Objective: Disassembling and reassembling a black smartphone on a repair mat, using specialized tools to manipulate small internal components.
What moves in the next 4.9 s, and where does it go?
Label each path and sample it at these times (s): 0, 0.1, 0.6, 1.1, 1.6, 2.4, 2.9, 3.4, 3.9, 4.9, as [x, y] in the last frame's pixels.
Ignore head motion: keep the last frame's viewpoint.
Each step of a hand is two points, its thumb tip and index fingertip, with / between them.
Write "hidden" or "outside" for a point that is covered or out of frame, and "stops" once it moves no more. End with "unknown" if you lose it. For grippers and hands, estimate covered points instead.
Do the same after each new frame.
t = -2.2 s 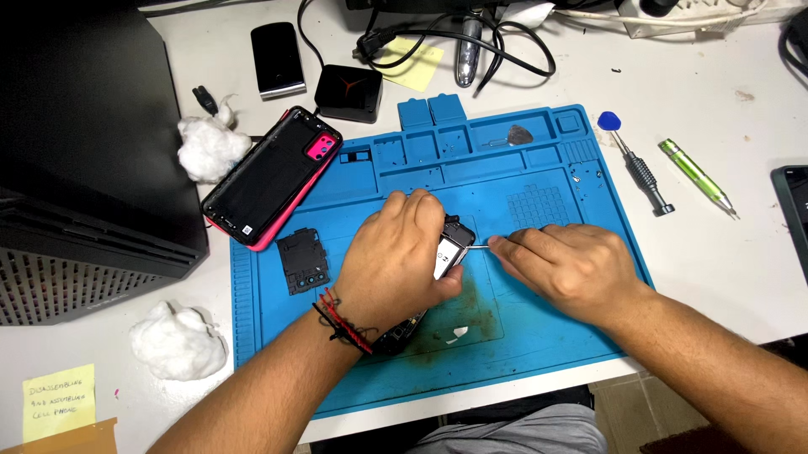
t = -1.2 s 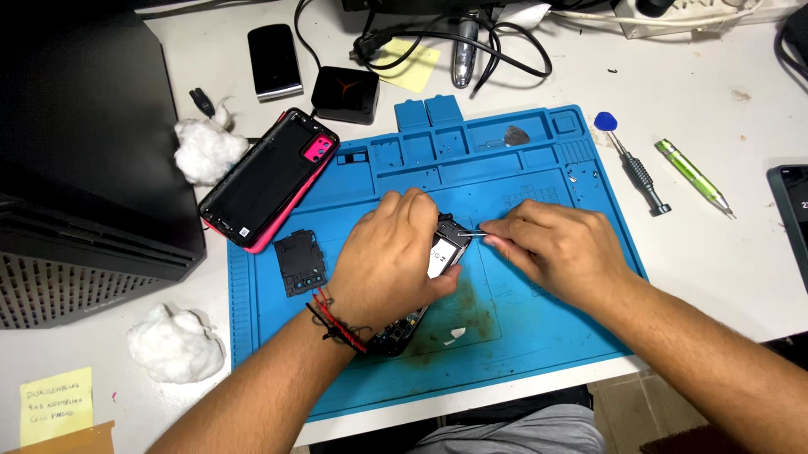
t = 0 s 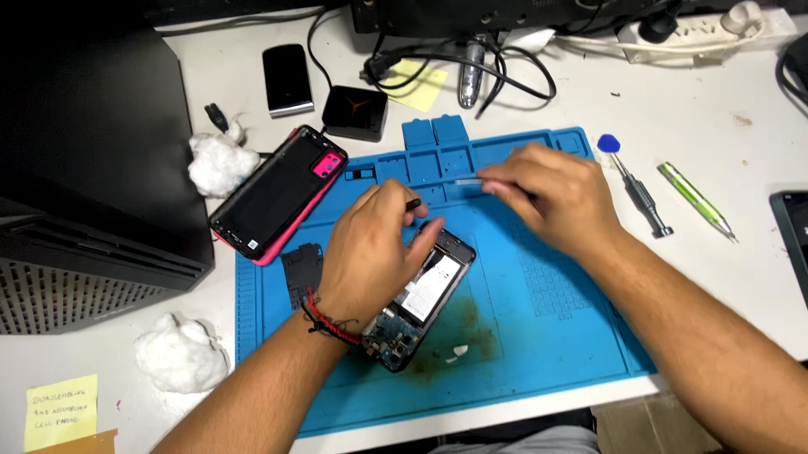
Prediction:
black metal-tipped tweezers: [477, 182] [477, 193] [467, 215] [503, 148] [503, 149] [525, 144] stops
small black screwdriver: [413, 204] [402, 199] [397, 215] [357, 184] [429, 203] [460, 223] [458, 228] [448, 239] [448, 233] hidden
left hand: [435, 225]/[415, 220] [440, 221]/[407, 220] [448, 224]/[411, 233] [414, 196]/[380, 203] [416, 208]/[437, 239] [453, 241]/[459, 231] [450, 245]/[456, 242] [452, 250]/[449, 240] [453, 245]/[454, 201] [450, 248]/[447, 191]
right hand: [483, 179]/[479, 176] [483, 188]/[479, 188] [474, 206]/[468, 207] [511, 144]/[513, 138] [498, 162]/[494, 145] [459, 225]/[453, 209] [452, 228]/[451, 214] [448, 230]/[442, 231] [445, 236]/[453, 231] [452, 230]/[448, 232]

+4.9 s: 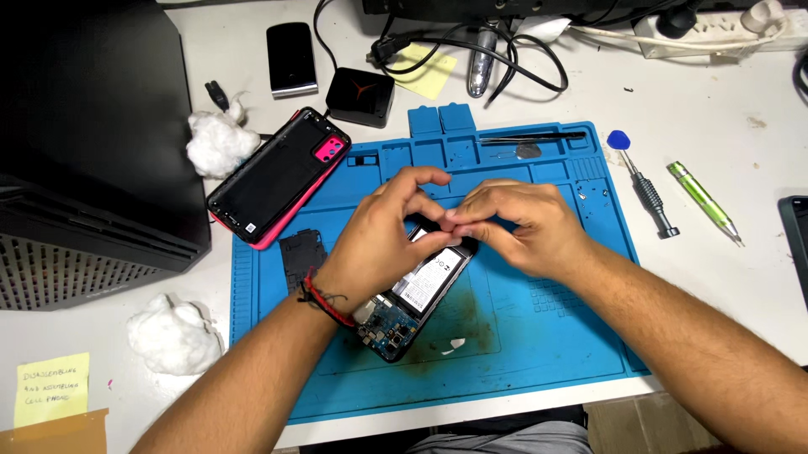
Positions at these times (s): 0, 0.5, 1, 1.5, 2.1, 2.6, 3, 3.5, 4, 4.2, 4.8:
opened black smartphone: [417, 290] [418, 289] [420, 289] [418, 288] [419, 290] [419, 289] [415, 287] [423, 276] [416, 260] [415, 260] [408, 258]
small black screwdriver: hidden hidden [458, 233] [449, 227] [449, 231] [448, 234] [456, 231] [492, 201] [482, 231] [480, 230] [471, 237]
left hand: [452, 241]/[452, 182] [454, 244]/[449, 185] [459, 247]/[458, 187] [461, 240]/[458, 186] [457, 241]/[453, 186] [456, 245]/[457, 194] [453, 246]/[461, 197] [453, 292]/[428, 231] [434, 296]/[443, 241] [433, 292]/[446, 237] [462, 248]/[472, 232]
right hand: [455, 223]/[452, 225] [447, 232]/[445, 229] [447, 241]/[439, 233] [445, 232]/[453, 225] [444, 233]/[437, 226] [444, 241]/[446, 235] [455, 223]/[445, 223] [486, 203]/[505, 188] [473, 234]/[491, 220] [471, 235]/[488, 221] [462, 245]/[481, 235]

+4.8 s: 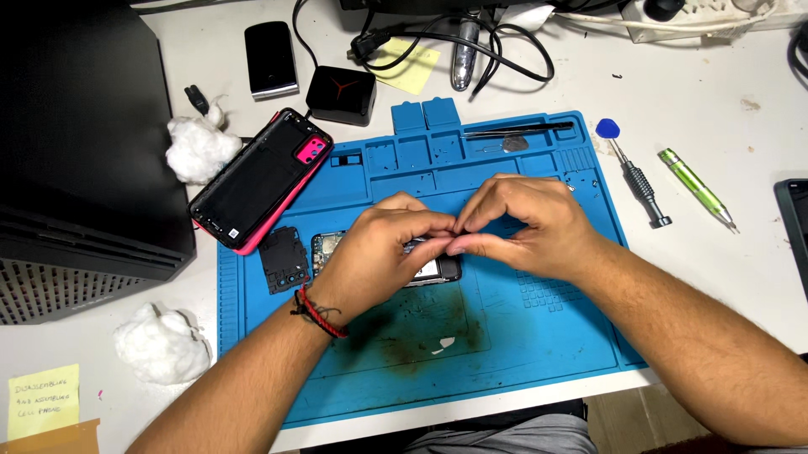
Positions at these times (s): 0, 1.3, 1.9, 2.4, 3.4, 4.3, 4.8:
left hand: [449, 246]/[458, 229] [445, 244]/[453, 248] [447, 242]/[452, 247] [447, 244]/[448, 251] [450, 251]/[443, 213] [453, 250]/[456, 194] [452, 253]/[464, 198]
right hand: [447, 244]/[465, 233] [445, 245]/[467, 234] [445, 245]/[467, 235] [440, 246]/[465, 238] [444, 245]/[455, 234] [449, 239]/[445, 236] [450, 240]/[441, 238]

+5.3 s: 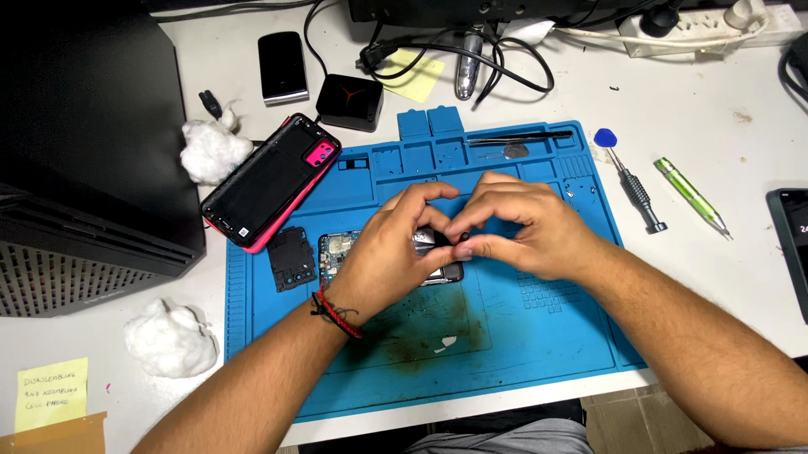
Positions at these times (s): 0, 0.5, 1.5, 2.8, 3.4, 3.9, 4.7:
small black screwdriver: [461, 238] [453, 255] [449, 247] [450, 210] [455, 216] [456, 219] [438, 231]
left hand: [458, 254]/[457, 194] [459, 254]/[462, 194] [457, 255]/[465, 198] [451, 220]/[457, 202] [455, 227]/[459, 212] [450, 233]/[457, 220] [449, 242]/[430, 211]
right hand: [450, 246]/[442, 234] [456, 255]/[454, 252] [457, 242]/[449, 245] [473, 200]/[467, 180] [456, 213]/[450, 204] [442, 227]/[453, 212] [439, 224]/[432, 223]

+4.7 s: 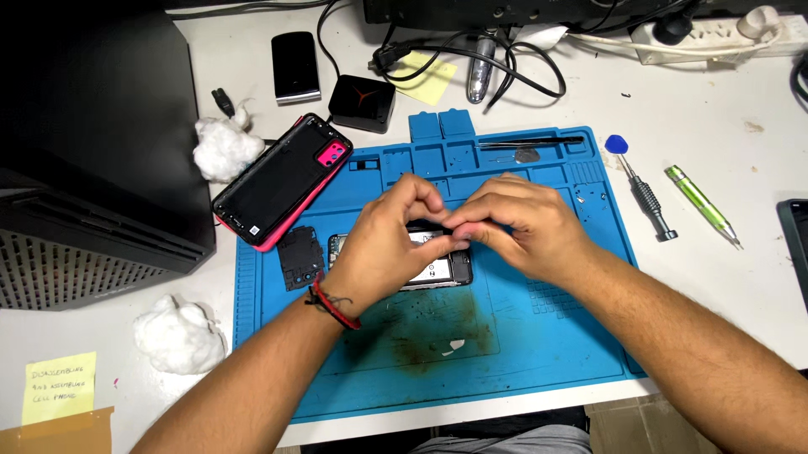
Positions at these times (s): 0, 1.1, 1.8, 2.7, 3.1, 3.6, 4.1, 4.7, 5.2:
small black screwdriver: [449, 232] hidden hidden hidden [459, 229] [468, 218] [469, 218] [464, 224] [463, 225]
left hand: [459, 244]/[441, 212] [454, 244]/[454, 201] [462, 233]/[457, 202] [460, 237]/[454, 198] [452, 242]/[454, 195] [460, 235]/[463, 195] [456, 236]/[463, 199] [457, 236]/[464, 200] [460, 239]/[459, 194]
right hand: [451, 225]/[444, 224] [454, 233]/[448, 231] [448, 229]/[469, 228] [452, 229]/[454, 225] [460, 221]/[444, 218] [469, 220]/[472, 209] [468, 222]/[474, 210] [463, 225]/[472, 213] [461, 229]/[474, 223]

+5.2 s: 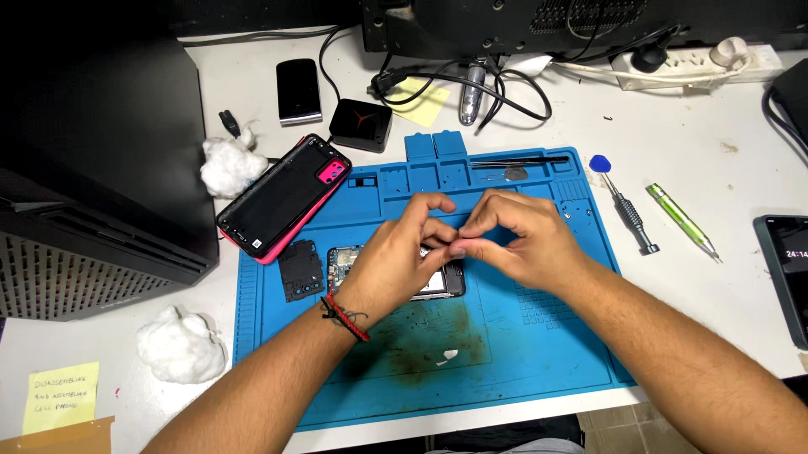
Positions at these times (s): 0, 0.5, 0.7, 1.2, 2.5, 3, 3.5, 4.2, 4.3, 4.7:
left hand: [453, 253]/[451, 211] [456, 254]/[452, 201] [453, 252]/[452, 199] [452, 257]/[451, 203] [458, 253]/[457, 192] [454, 257]/[454, 197] [453, 256]/[456, 195] [452, 256]/[452, 195] stops
right hand: [453, 243]/[465, 237] [461, 236]/[460, 238] [459, 241]/[457, 238] [454, 244]/[454, 239] [454, 246]/[448, 239] [456, 243]/[449, 243] [457, 241]/[452, 237] stops

